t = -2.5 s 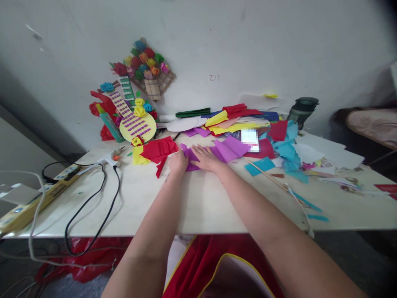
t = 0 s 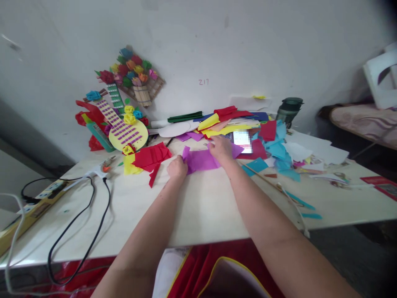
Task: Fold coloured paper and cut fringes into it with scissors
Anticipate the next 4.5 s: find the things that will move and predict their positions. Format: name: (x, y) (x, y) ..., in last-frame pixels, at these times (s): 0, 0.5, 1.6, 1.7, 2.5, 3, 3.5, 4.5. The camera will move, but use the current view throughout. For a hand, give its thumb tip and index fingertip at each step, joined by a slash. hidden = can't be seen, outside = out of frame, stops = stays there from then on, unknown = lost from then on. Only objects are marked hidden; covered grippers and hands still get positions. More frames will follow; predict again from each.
purple crepe paper: (206, 158) (202, 159) (194, 145) (193, 144) (189, 146) (187, 148) (185, 146) (182, 145)
black-handled scissors: hidden hidden hidden hidden (220, 147) (225, 145) (206, 150) (196, 160)
right hand: (210, 144)/(209, 137) (221, 148)/(225, 148) (217, 131)/(217, 132) (216, 132)/(216, 132) (224, 149)/(222, 147) (228, 149)/(228, 147) (201, 149)/(205, 155) (193, 153)/(194, 164)

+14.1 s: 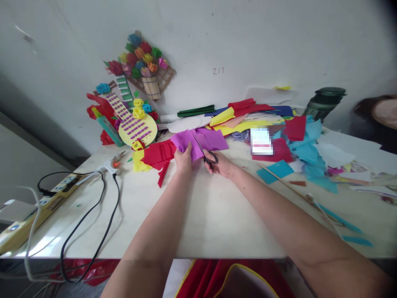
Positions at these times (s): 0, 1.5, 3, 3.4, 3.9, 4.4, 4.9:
right hand: (204, 151)/(207, 161) (205, 150)/(206, 161) (205, 150)/(208, 156) (205, 152)/(207, 152) (205, 151)/(207, 152) (205, 149)/(206, 152) (201, 148)/(204, 149)

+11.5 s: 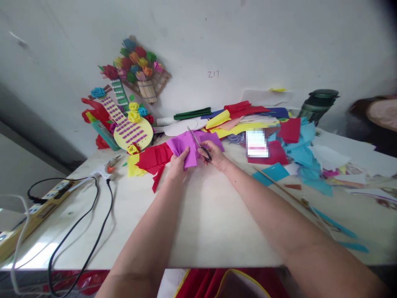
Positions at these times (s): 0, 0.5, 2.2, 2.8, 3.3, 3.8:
purple crepe paper: (185, 148) (187, 149) (186, 150) (188, 153) (190, 153) (196, 150)
black-handled scissors: (200, 146) (201, 145) (209, 145) (213, 153) (212, 161) hidden
right hand: (197, 149)/(200, 146) (199, 146)/(201, 146) (203, 145)/(206, 143) (211, 151)/(215, 150) (203, 146)/(205, 151) (207, 145)/(210, 151)

